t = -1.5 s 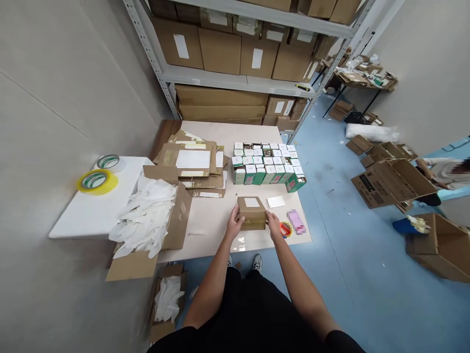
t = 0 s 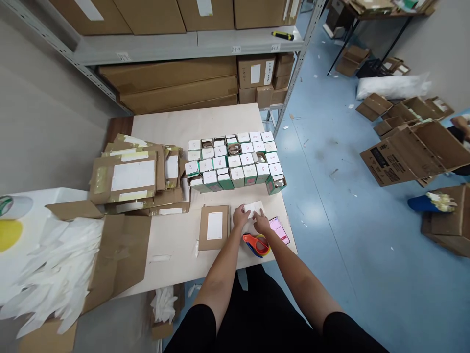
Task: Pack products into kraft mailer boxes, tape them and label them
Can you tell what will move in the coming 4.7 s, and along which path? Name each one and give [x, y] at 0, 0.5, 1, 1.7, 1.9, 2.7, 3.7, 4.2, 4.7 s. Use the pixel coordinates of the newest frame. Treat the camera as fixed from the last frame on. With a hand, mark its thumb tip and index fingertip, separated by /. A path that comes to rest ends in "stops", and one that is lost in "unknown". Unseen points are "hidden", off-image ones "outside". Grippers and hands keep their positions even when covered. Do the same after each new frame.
white adhesive label: hidden hidden hidden [277, 209] [262, 213] [220, 208] [234, 220] [240, 213] [211, 226]
right hand: [256, 224]/[251, 215] [259, 210]/[261, 211] [277, 213]/[281, 216] [291, 212]/[289, 209] [278, 213]/[277, 209] [240, 226]/[238, 221] [241, 223]/[239, 222] [238, 226]/[236, 226] [225, 226]/[228, 223]

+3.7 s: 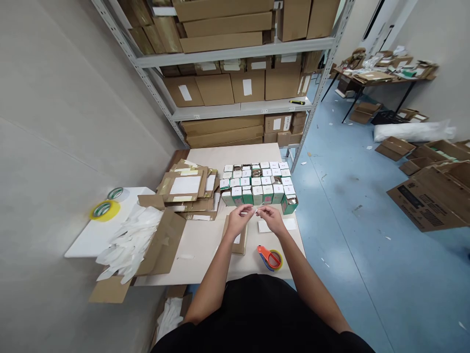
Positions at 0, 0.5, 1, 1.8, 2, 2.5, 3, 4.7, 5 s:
white adhesive label: [253, 211] [258, 204] [237, 212] [110, 283] [65, 330] outside outside [228, 227] [234, 230]
translucent label backing paper: hidden hidden hidden [161, 250] [111, 293] outside hidden hidden hidden
left hand: [254, 211]/[251, 205] [249, 210]/[255, 211] [233, 214]/[234, 222] [98, 299]/[114, 297] outside/[74, 347] outside outside [220, 233]/[218, 235] [226, 238]/[226, 238]
right hand: [258, 211]/[257, 213] [256, 212]/[254, 214] [247, 213]/[249, 214] [160, 254]/[171, 250] [113, 297]/[128, 288] outside unknown

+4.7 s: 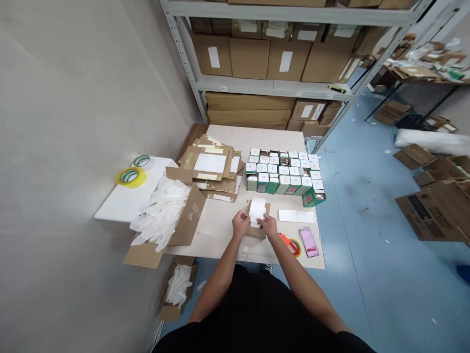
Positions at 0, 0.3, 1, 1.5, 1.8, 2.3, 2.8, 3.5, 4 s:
small taped kraft mailer box: [258, 220] [258, 220] [258, 220] [256, 217] [245, 215] [239, 211] [241, 209] outside outside
white adhesive label: [257, 212] [258, 214] [258, 216] [258, 215] [240, 212] hidden hidden hidden hidden
left hand: [249, 216]/[247, 217] [250, 221]/[250, 221] [250, 221]/[252, 222] [255, 232]/[259, 221] [244, 223]/[240, 213] [237, 224]/[232, 208] [245, 232]/[226, 212] outside outside
right hand: [257, 217]/[261, 220] [260, 223]/[265, 223] [260, 225]/[264, 226] [260, 225]/[268, 222] [259, 220]/[260, 218] [247, 223]/[246, 212] [256, 219]/[254, 206] outside/[158, 342] outside

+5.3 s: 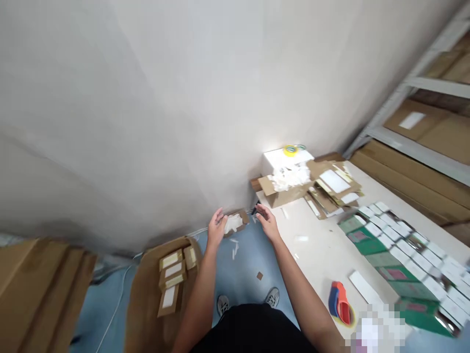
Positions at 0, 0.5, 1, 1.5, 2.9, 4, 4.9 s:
orange and blue tape dispenser: [341, 304] [341, 304] [341, 304] [338, 290] [377, 268] [366, 219] [280, 157]
left hand: [227, 216]/[223, 210] [317, 208]/[313, 199] [328, 202]/[328, 199] [333, 227]/[333, 226] [415, 254]/[404, 256] [345, 171]/[350, 162] [252, 151]/[252, 149]
right hand: [256, 215]/[256, 206] [345, 215]/[347, 208] [355, 225]/[361, 224] [346, 287]/[348, 288] [389, 283]/[384, 278] [364, 220]/[362, 220] [278, 158]/[278, 157]

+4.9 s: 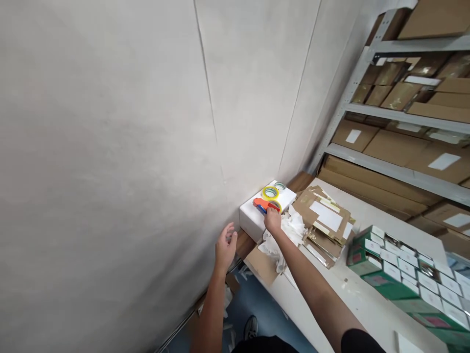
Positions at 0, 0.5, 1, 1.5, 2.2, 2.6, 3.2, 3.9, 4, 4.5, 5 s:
small green and white product carton: outside outside outside outside outside outside [410, 313] [360, 311] [361, 312] [358, 312] [356, 309]
left hand: [235, 232]/[234, 224] [250, 226]/[248, 220] unknown
right hand: [266, 215]/[265, 212] [270, 216]/[270, 207] [384, 261]/[389, 249] outside outside outside [430, 326]/[423, 320] [372, 320]/[366, 312] [374, 318]/[368, 311] [374, 312]/[370, 310] [359, 313]/[362, 306]

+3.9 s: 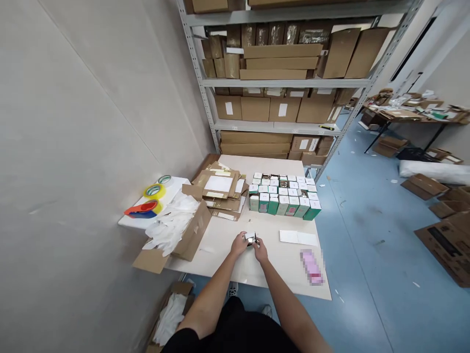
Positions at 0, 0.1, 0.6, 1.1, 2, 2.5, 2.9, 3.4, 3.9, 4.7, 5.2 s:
pale blue metal tumbler: hidden hidden [249, 237] [249, 237] [247, 213] [242, 216] [239, 206] [251, 206] stops
left hand: [248, 241]/[247, 233] [248, 238]/[248, 234] [245, 237]/[250, 228] [243, 244]/[250, 232] [249, 246]/[250, 229] [241, 219]/[238, 200] [241, 203]/[232, 182] [252, 202]/[245, 179] [254, 201]/[242, 177] stops
right hand: [253, 241]/[254, 238] [254, 239]/[254, 237] [254, 235]/[254, 235] [248, 242]/[251, 236] [250, 209]/[253, 201] [244, 209]/[248, 192] [242, 222]/[254, 194] [246, 223]/[267, 197] [244, 226]/[265, 197] [245, 227]/[266, 198] [243, 229]/[269, 199]

